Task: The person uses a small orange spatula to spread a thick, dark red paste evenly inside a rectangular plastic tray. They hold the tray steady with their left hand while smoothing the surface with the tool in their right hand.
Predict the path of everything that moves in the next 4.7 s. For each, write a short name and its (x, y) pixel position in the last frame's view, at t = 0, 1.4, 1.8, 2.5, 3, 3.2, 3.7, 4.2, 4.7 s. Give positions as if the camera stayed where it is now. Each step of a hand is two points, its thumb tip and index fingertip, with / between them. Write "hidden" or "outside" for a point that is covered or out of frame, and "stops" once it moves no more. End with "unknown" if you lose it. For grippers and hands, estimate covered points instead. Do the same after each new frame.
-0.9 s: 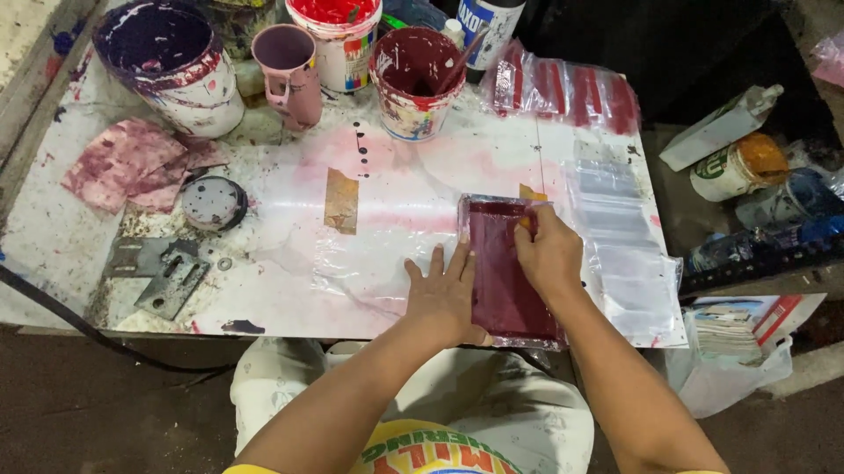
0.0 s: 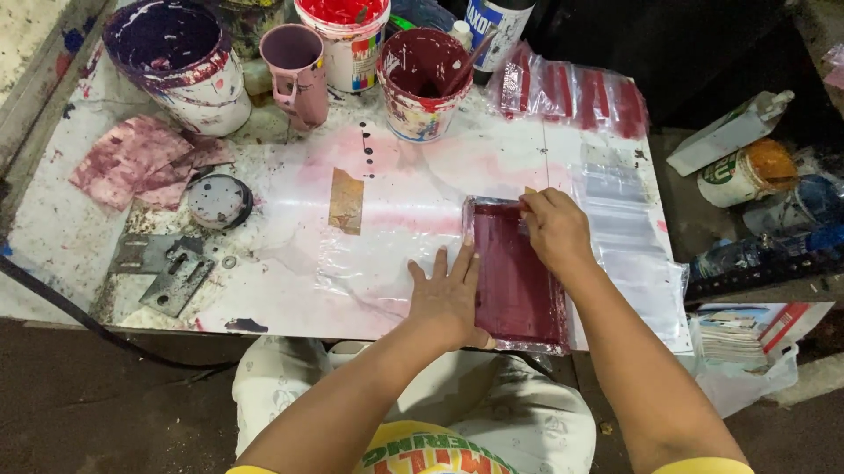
small orange spatula: (526, 215) (512, 231) (517, 325) (514, 219) (528, 223) (529, 224) (520, 216) (519, 273) (517, 341)
right hand: (526, 210)/(523, 203) (514, 236)/(512, 230) (515, 329)/(530, 334) (513, 227)/(512, 215) (525, 230)/(529, 222) (524, 232)/(530, 226) (523, 217)/(518, 209) (521, 311)/(525, 318) (521, 342)/(513, 332)

